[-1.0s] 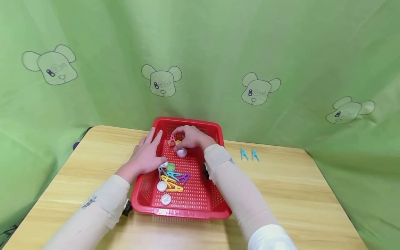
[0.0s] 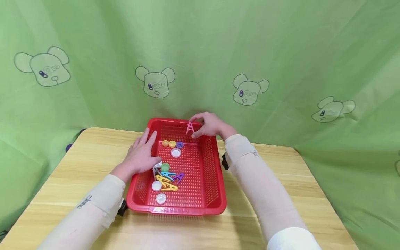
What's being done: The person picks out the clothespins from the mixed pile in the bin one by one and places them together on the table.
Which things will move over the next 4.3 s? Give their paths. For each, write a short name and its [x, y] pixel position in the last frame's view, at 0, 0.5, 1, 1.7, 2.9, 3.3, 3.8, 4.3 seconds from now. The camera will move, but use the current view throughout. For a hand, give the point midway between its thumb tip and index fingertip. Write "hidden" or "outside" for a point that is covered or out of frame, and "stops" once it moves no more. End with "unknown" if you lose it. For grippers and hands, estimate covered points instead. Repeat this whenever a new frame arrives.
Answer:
pink clothespin: [190, 128] [208, 126] [224, 128] [241, 133] [253, 146] [256, 151] [256, 154] [256, 155]
right hand: [201, 130] [218, 128] [234, 130] [251, 135] [263, 147] [266, 151] [265, 154] [264, 155]

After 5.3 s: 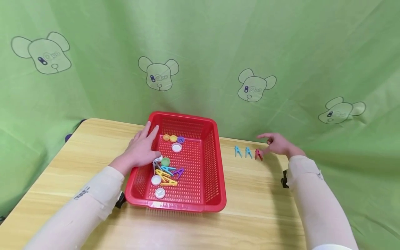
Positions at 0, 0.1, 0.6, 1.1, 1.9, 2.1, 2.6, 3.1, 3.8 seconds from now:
right hand: [267, 145] [266, 144] [256, 132] [232, 129] [205, 130] [198, 131] [182, 140] [172, 150] [168, 160]

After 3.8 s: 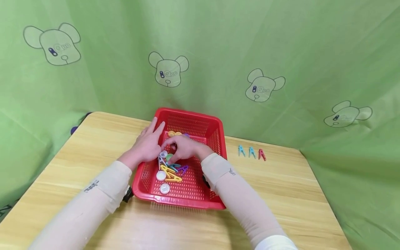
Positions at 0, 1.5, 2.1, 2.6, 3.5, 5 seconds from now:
gray clothespin: [161, 161] [161, 162] [162, 161] [164, 159] [172, 150] [202, 142]
right hand: [174, 157] [172, 162] [173, 161] [175, 160] [184, 151] [213, 144]

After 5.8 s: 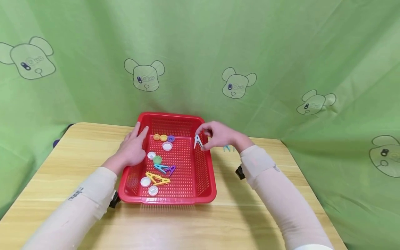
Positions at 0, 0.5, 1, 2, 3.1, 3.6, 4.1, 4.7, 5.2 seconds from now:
gray clothespin: [198, 142] [208, 143] [216, 145] [226, 154] [229, 161] stops
right hand: [209, 143] [219, 144] [228, 146] [237, 156] [239, 161] [239, 162] [239, 162] [239, 161] [238, 151]

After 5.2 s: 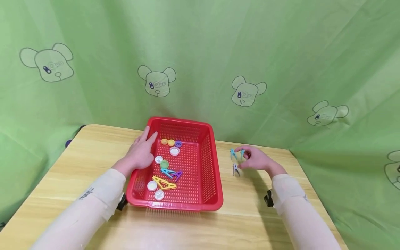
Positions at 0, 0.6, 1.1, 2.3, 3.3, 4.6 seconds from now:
right hand: [245, 159] [231, 146] [217, 141] [184, 145] [174, 164] [173, 173]

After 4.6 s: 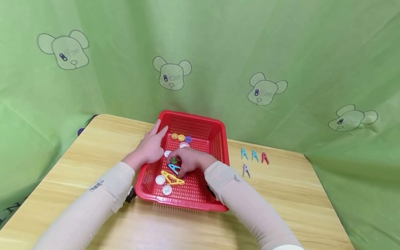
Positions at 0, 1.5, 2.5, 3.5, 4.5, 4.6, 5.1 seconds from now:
light blue clothespin: [174, 168] [177, 158] [189, 143] [214, 141] [240, 145] [242, 147] [249, 151]
right hand: [183, 170] [186, 159] [196, 146] [221, 143] [247, 147] [250, 148] [257, 154]

